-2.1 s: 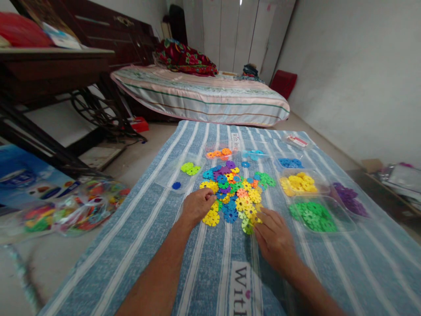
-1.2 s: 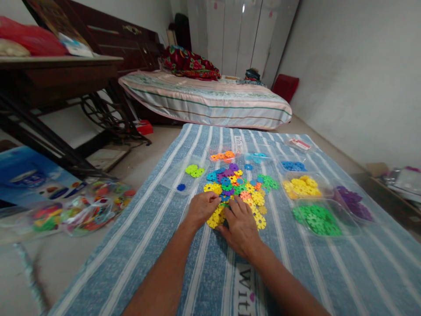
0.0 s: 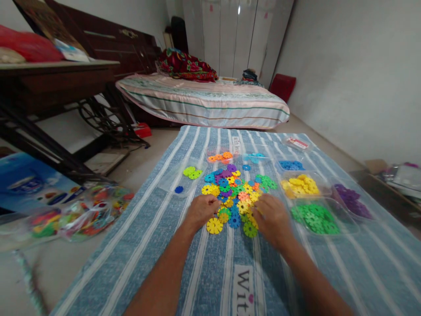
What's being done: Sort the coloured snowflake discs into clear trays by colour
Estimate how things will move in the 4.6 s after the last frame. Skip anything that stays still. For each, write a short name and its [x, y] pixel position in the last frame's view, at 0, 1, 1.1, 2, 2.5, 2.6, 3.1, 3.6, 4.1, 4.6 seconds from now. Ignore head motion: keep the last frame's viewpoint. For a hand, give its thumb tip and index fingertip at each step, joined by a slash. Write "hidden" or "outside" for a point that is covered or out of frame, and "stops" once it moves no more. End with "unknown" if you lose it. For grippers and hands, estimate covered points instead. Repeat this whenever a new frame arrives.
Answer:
yellow snowflake disc: [214, 226] [214, 226] [214, 226] [217, 225] [219, 232] [220, 231] [240, 219] hidden hidden hidden
yellow snowflake disc: [253, 212] [272, 191] [284, 183] hidden hidden hidden hidden hidden hidden hidden
left hand: [220, 202]/[218, 211] [221, 203]/[219, 210] [221, 203]/[219, 210] [216, 232]/[212, 227] [219, 234]/[214, 236] [222, 232]/[215, 236] [243, 217]/[239, 212] [284, 180]/[278, 177] [225, 184]/[212, 176] [248, 198]/[242, 189]
right hand: [256, 207]/[254, 206] [273, 193]/[269, 195] [285, 186]/[282, 189] [262, 191]/[265, 187] [267, 192]/[267, 190] stops

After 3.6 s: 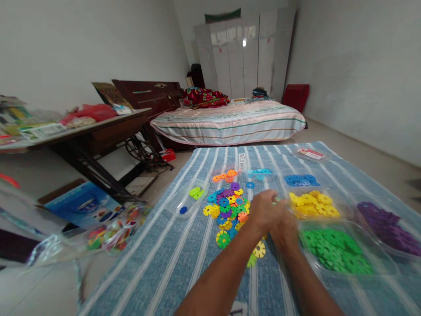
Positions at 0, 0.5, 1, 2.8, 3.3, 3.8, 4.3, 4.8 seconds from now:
purple snowflake disc: hidden hidden hidden [246, 205] [245, 203] [244, 204] [291, 191] [299, 196]
left hand: [282, 201]/[278, 196] [225, 204]/[215, 196] [246, 220]/[243, 210] [218, 204]/[214, 198] [222, 209]/[221, 200] [224, 207]/[225, 205] [223, 206]/[223, 200] [228, 207]/[223, 198]

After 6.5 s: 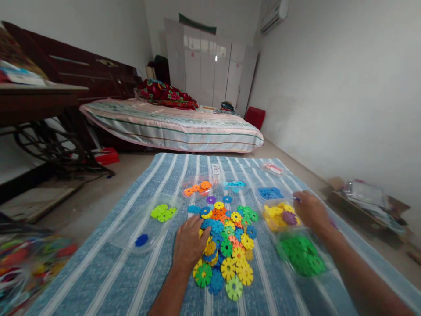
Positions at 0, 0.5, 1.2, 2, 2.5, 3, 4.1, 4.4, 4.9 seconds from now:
purple snowflake disc: [289, 218] [289, 218] [296, 205] hidden hidden hidden hidden hidden hidden
left hand: [207, 228]/[205, 221] [208, 227]/[204, 220] [208, 226]/[204, 220] [208, 226]/[204, 220] [207, 229]/[205, 222] [205, 231]/[204, 225] [218, 241]/[213, 224] [220, 247]/[216, 229] [209, 241]/[214, 231]
right hand: [296, 200]/[291, 198] [301, 208]/[300, 211] [295, 208]/[294, 204] unknown

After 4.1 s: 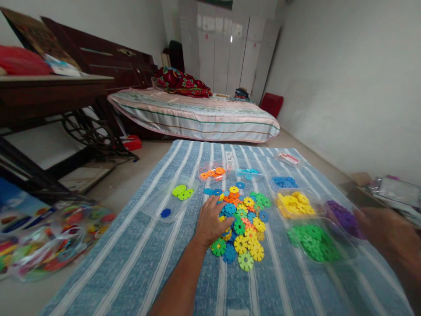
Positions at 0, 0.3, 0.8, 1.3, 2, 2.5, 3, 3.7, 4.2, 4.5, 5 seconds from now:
small purple snowflake disc: hidden hidden [250, 234] [250, 235] [282, 220] [353, 214] hidden hidden hidden hidden hidden
left hand: [230, 219]/[226, 204] [232, 224]/[228, 208] [222, 218]/[227, 210] [222, 217]/[227, 212] [224, 213]/[226, 209] [224, 213]/[226, 209] [224, 213]/[225, 209] [224, 213]/[225, 209] [223, 216]/[226, 212] [223, 216]/[226, 210] [243, 240]/[242, 225]
right hand: [349, 209]/[353, 214] [279, 227]/[276, 224] [251, 236]/[248, 236] [253, 239]/[246, 230] [287, 224]/[281, 224] [353, 211]/[355, 212] [348, 211]/[346, 213] [345, 209]/[343, 214] unknown

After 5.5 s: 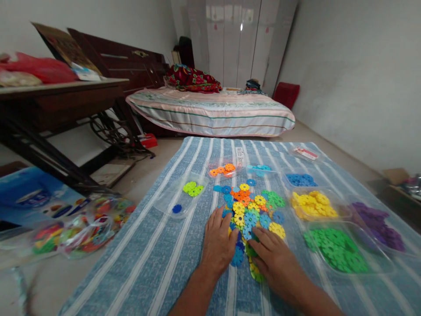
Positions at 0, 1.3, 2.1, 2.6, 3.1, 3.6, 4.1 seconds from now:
light blue snowflake disc: hidden [219, 187] [219, 187] [219, 187] [230, 196] [234, 192] hidden
left hand: [234, 230]/[232, 215] [239, 226]/[241, 214] [236, 223]/[231, 210] [227, 202]/[219, 194] [231, 197]/[227, 191] [232, 197]/[233, 191] [238, 191]/[231, 191]
right hand: [258, 256]/[247, 244] [258, 236]/[257, 220] [263, 210]/[263, 202] [271, 206]/[266, 204] stops

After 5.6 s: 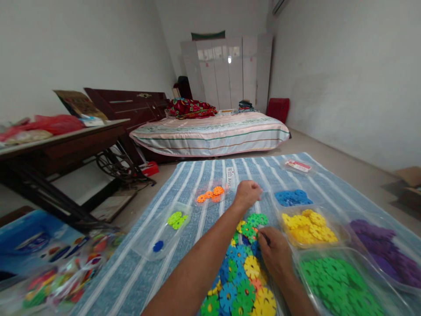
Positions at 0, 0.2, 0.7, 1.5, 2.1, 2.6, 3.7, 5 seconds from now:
small yellow snowflake disc: [236, 210] [236, 210] [239, 207] [262, 209] hidden hidden hidden hidden
orange snowflake disc: hidden hidden hidden hidden hidden [238, 230] [227, 220] hidden
left hand: [260, 191]/[261, 192] [235, 201]/[237, 204] [240, 207]/[235, 207] [260, 206]/[257, 209] [237, 224]/[237, 222] [239, 227]/[236, 226] [228, 222]/[223, 221] [222, 221]/[223, 222]

